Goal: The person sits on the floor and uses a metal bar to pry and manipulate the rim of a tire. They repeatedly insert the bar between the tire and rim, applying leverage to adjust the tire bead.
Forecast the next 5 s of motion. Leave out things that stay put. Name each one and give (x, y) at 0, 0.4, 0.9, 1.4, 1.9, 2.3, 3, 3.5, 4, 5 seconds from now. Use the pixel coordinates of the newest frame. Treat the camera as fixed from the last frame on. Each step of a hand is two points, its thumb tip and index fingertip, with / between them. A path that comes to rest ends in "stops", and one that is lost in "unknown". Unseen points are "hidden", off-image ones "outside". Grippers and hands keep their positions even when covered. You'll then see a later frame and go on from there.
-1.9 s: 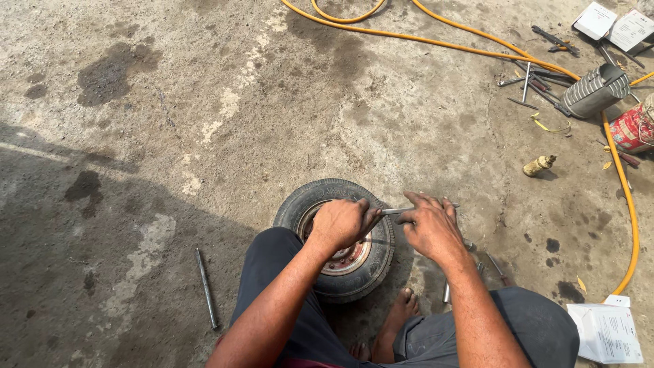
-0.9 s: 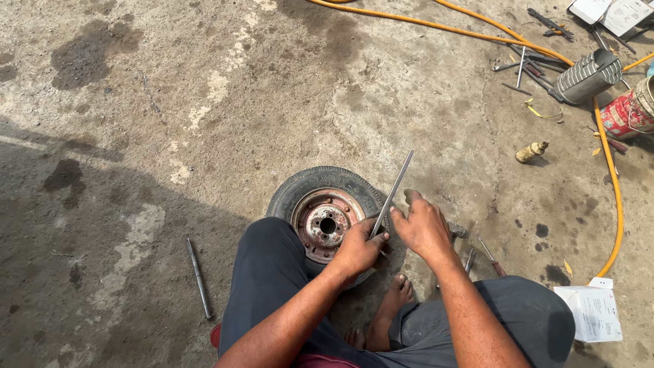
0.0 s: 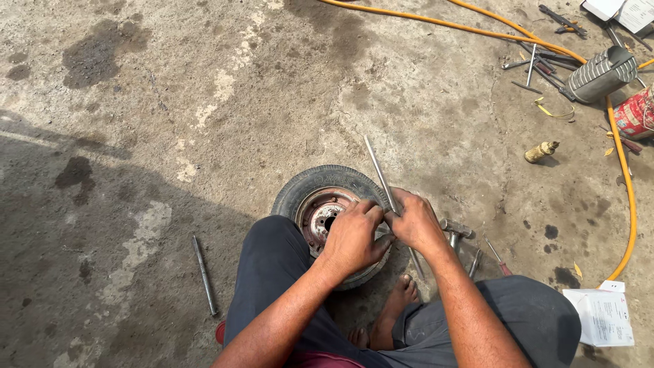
metal T-handle socket wrench: (392, 209) (376, 212) (403, 227) (390, 222) (393, 228) (407, 225) (394, 233) (391, 222) (397, 222) (386, 211)
left hand: (390, 242)/(380, 220) (364, 218)/(356, 217) (418, 264)/(402, 212) (386, 223)/(381, 223) (389, 231)/(392, 223) (392, 232)/(392, 225) (385, 236)/(388, 228) (388, 232)/(385, 229) (387, 230)/(385, 225) (381, 224)/(378, 220)
right hand: (387, 215)/(388, 193) (404, 213)/(412, 183) (389, 211)/(377, 186) (354, 275)/(346, 254) (377, 226)/(391, 219) (392, 222)/(405, 201) (396, 210)/(414, 210) (404, 230)/(388, 217) (392, 226)/(405, 210) (405, 219)/(395, 208)

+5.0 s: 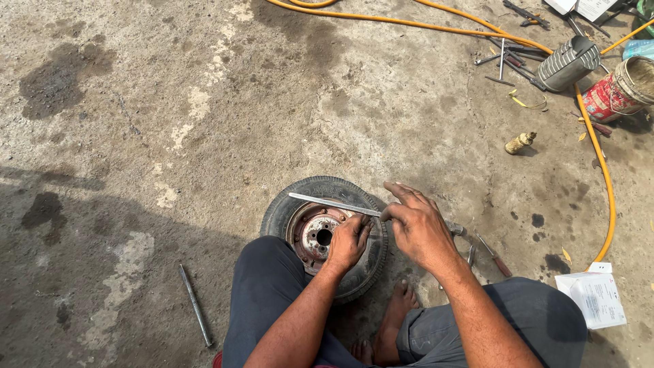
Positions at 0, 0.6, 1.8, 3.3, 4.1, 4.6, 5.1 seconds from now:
metal T-handle socket wrench: (373, 214) (389, 224) (359, 217) (370, 245) (398, 231) (384, 217) (368, 216)
left hand: (370, 226)/(366, 222) (380, 238)/(378, 231) (369, 224)/(366, 219) (350, 260)/(351, 244) (347, 251)/(342, 246) (342, 255)/(348, 249) (347, 252)/(349, 241)
right hand: (393, 220)/(382, 211) (376, 230)/(381, 224) (402, 221)/(418, 220) (382, 251)/(373, 243) (389, 233)/(394, 230) (374, 219)/(378, 219) (363, 219)/(370, 214)

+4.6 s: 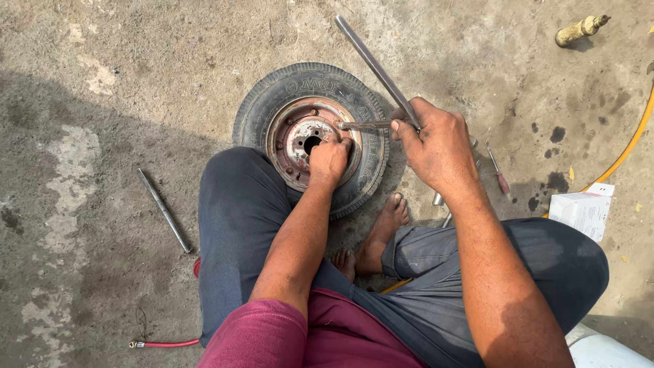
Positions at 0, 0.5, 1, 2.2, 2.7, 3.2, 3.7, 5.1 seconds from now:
metal T-handle socket wrench: (409, 123) (386, 118) (389, 120) (391, 145) (392, 142) (393, 142) (409, 133) (364, 153)
left hand: (339, 149)/(346, 142) (345, 146)/(348, 132) (333, 110)/(328, 102) (396, 86)/(372, 88) (400, 82)/(382, 78) (356, 191)/(341, 171) (406, 181)/(394, 164) (396, 83)/(380, 81)
right hand: (395, 124)/(398, 124) (379, 123)/(389, 115) (381, 128)/(391, 122) (387, 194)/(416, 177) (388, 189)/(413, 184) (433, 103)/(469, 74) (394, 141)/(385, 97) (368, 205)/(366, 181)

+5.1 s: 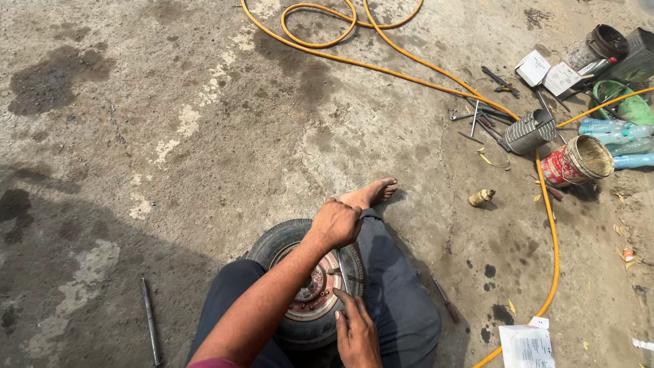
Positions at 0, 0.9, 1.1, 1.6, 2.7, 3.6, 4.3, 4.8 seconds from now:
metal T-handle socket wrench: (340, 269) (362, 271) (367, 279) (385, 276) (364, 265) (384, 290) (395, 279) (401, 294)
left hand: (361, 222)/(352, 221) (389, 291)/(387, 279) (385, 235)/(378, 225) (398, 294)/(386, 274) (363, 268)/(360, 261) (373, 288)/(374, 282) (375, 286)/(380, 273) (381, 292)/(383, 281)
right hand: (342, 311)/(341, 290) (362, 272)/(359, 249) (367, 285)/(369, 273) (370, 213)/(384, 198) (291, 315)/(308, 310) (383, 281)/(386, 292) (386, 287)/(389, 255) (392, 286)/(413, 271)

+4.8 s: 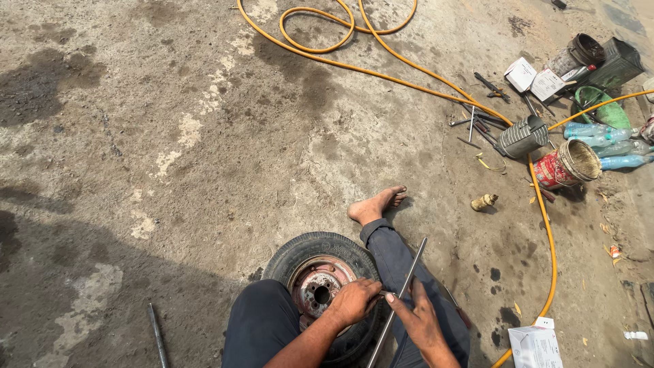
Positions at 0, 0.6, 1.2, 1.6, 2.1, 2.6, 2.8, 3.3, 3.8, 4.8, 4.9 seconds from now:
metal T-handle socket wrench: (396, 302) (394, 287) (390, 302) (386, 292) (387, 303) (390, 308) (382, 297) (385, 318) (388, 323) (380, 281) (377, 268)
left hand: (376, 301)/(377, 290) (373, 295)/(370, 288) (371, 296)/(371, 287) (368, 294)/(367, 284) (369, 298)/(369, 291) (370, 308)/(372, 299) (366, 300)/(366, 291) (368, 309)/(373, 298) (365, 306)/(372, 297) (307, 273)/(303, 269) (306, 273)/(304, 267)
right hand: (390, 295)/(407, 278) (389, 304)/(400, 266) (403, 295)/(408, 295) (388, 297)/(372, 291) (400, 302)/(384, 300) (390, 320)/(388, 279) (392, 308)/(384, 307) (396, 310)/(381, 290) (386, 325)/(399, 320) (377, 284)/(380, 280) (369, 267)/(374, 264)

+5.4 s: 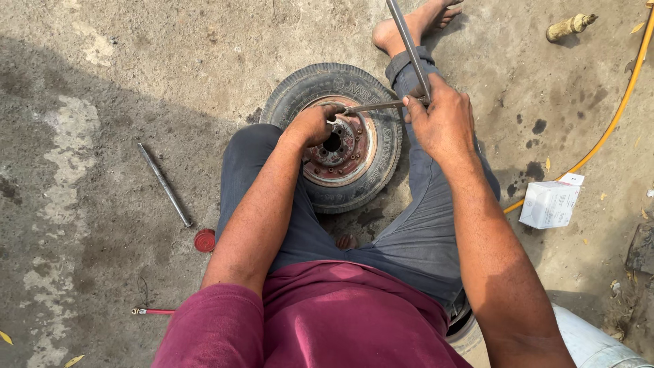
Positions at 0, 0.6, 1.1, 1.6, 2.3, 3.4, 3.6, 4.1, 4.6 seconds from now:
metal T-handle socket wrench: (417, 97) (389, 110) (400, 105) (390, 119) (387, 123) (385, 136) (397, 124) (397, 117) (390, 122)
left hand: (326, 130)/(343, 107) (334, 126)/(337, 109) (407, 100)/(380, 89) (390, 127)/(369, 123) (361, 167)/(353, 157) (387, 147)/(370, 141) (375, 164)/(371, 138) (422, 164)/(416, 143) (380, 120)/(359, 119)
right hand: (408, 100)/(416, 98) (380, 117)/(386, 100) (392, 116)/(397, 98) (432, 89)/(442, 103) (434, 71)/(470, 39) (409, 100)/(412, 96) (412, 56)/(454, 23) (384, 123)/(379, 106) (400, 96)/(403, 91)

